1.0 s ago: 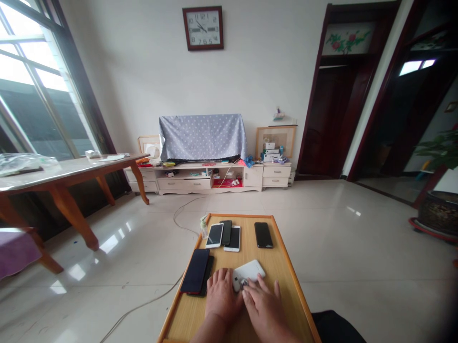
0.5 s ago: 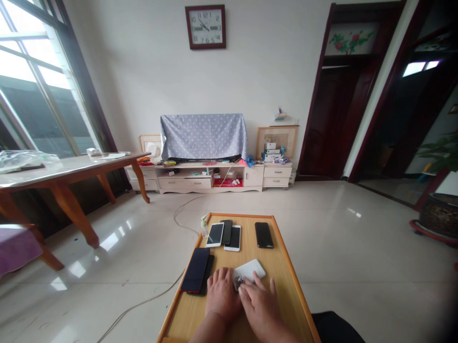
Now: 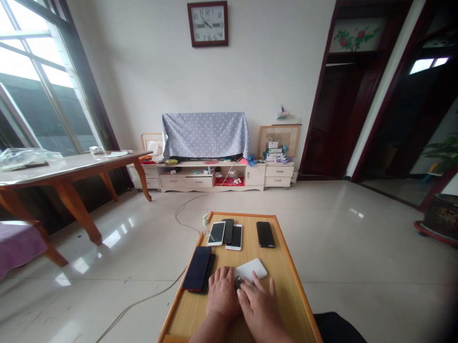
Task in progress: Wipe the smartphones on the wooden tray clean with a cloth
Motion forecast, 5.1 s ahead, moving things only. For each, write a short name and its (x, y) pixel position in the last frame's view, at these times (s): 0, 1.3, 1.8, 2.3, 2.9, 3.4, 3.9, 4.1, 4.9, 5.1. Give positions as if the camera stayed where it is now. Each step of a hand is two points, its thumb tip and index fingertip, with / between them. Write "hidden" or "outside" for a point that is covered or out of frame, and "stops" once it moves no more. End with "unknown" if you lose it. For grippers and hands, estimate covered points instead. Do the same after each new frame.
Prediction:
small grey-white cloth: (239, 280) (254, 258) (255, 262) (258, 266) (259, 275) (259, 262) (266, 253) (263, 262) (267, 254) (256, 269)
small white smartphone: (250, 272) (247, 274) (247, 274) (248, 273) (251, 272) (252, 269) (255, 266) stops
left hand: (238, 288)/(237, 273) (242, 290)/(237, 276) (242, 290)/(237, 275) (243, 289)/(238, 274) (244, 289)/(238, 274) (246, 286)/(241, 269) (248, 282)/(244, 265) stops
right hand: (245, 287)/(238, 284) (254, 271)/(251, 260) (254, 275)/(251, 266) (257, 280)/(254, 270) (260, 288)/(254, 279) (261, 272)/(255, 270) (267, 265)/(260, 261) (265, 272)/(257, 268) (266, 266)/(260, 261) (261, 279)/(252, 273)

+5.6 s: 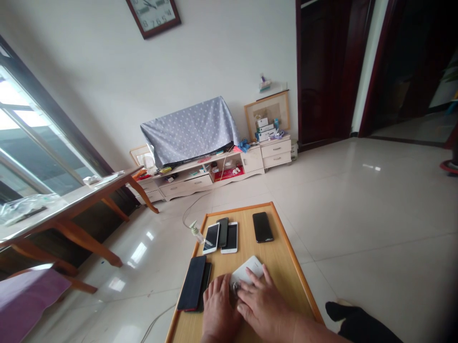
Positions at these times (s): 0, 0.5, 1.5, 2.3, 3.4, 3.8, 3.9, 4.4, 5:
small grey-white cloth: (236, 287) (240, 281) (246, 283) (242, 277) (263, 273) hidden hidden hidden hidden
small white smartphone: (245, 275) (246, 275) (246, 275) (246, 275) (247, 276) (246, 276) (244, 277) (244, 274) (252, 250)
left hand: (236, 301)/(231, 277) (237, 299)/(232, 276) (238, 297)/(231, 276) (237, 300)/(232, 277) (240, 297)/(234, 278) (241, 297)/(234, 281) (242, 298)/(235, 283) (239, 293)/(233, 282) (244, 248)/(239, 249)
right hand: (242, 299)/(233, 290) (243, 295)/(236, 287) (251, 297)/(244, 290) (245, 294)/(238, 282) (267, 275)/(266, 280) (265, 278)/(255, 263) (263, 287)/(251, 268) (260, 278)/(249, 268) (263, 252)/(260, 259)

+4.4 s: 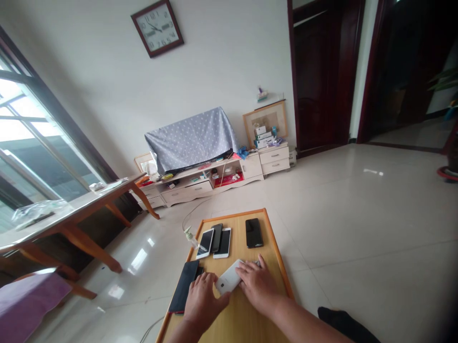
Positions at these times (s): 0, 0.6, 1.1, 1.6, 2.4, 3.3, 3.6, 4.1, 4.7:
small grey-white cloth: hidden hidden (258, 268) (252, 279) (252, 279) (251, 282) (247, 284) (243, 286) (243, 285)
small white smartphone: (230, 277) (238, 255) (250, 243) (251, 235) stops
left hand: (223, 294)/(218, 284) (226, 252)/(225, 253) (249, 251)/(247, 256) (250, 239)/(248, 245) (251, 237)/(249, 241) (248, 243)/(246, 243) (233, 261)/(235, 258) (225, 262)/(222, 255) (208, 259)/(204, 249)
right hand: (242, 281)/(233, 271) (245, 256)/(244, 263) (256, 241)/(254, 251) (256, 241)/(256, 246) (255, 241)/(258, 241) (256, 242)/(257, 243) (245, 253)/(246, 258) (241, 259)/(242, 263) (241, 258)/(242, 264)

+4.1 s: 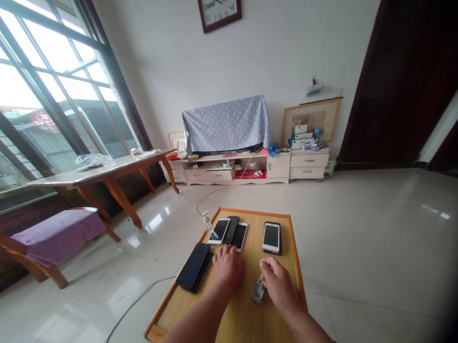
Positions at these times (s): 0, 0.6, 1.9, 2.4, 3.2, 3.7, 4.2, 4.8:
large white smartphone with dark-patterned back: (219, 230) (220, 230) hidden (220, 234) (225, 237) (230, 255) (244, 276) (243, 278)
left hand: (240, 257)/(238, 249) (222, 247)/(219, 235) unknown

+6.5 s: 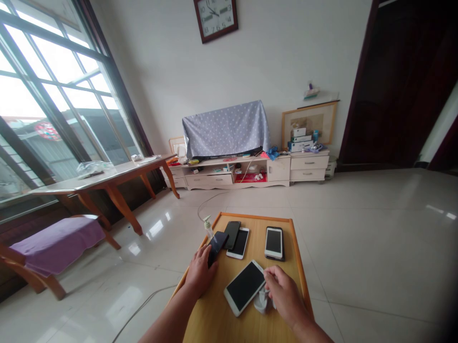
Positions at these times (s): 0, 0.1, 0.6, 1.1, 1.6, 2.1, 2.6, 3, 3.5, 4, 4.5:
white smartphone with pale pink back: (240, 243) (240, 243) (240, 243) (240, 243) (240, 243) (242, 241) (229, 241) (212, 253) (216, 259) (223, 260) (204, 255)
dark blue smartphone with red edge: (215, 247) (215, 247) (210, 257) stops
left hand: (215, 263)/(212, 246) (214, 264)/(210, 247) (206, 274)/(202, 255) (233, 260)/(235, 256) (238, 251)/(234, 242) (245, 253)/(237, 250) (221, 241)/(218, 240) (198, 253)/(201, 256) (200, 255)/(196, 251) (221, 274)/(216, 254) (207, 262)/(196, 263)

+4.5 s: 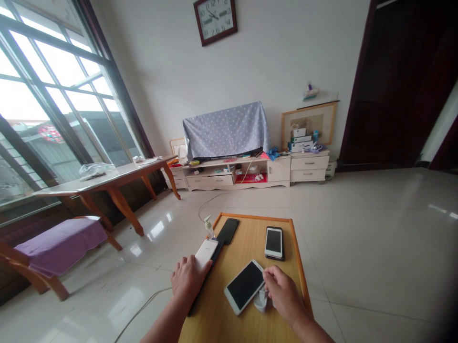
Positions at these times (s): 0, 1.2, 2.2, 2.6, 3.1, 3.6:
small grey-white cloth: (262, 300) (258, 306) outside outside outside outside
large white smartphone with dark-patterned back: (245, 286) (240, 292) (228, 341) outside outside outside
left hand: (208, 261)/(197, 262) (234, 326)/(226, 293) outside/(212, 339) outside outside outside
right hand: (265, 272)/(264, 278) (268, 288)/(269, 282) outside outside outside outside

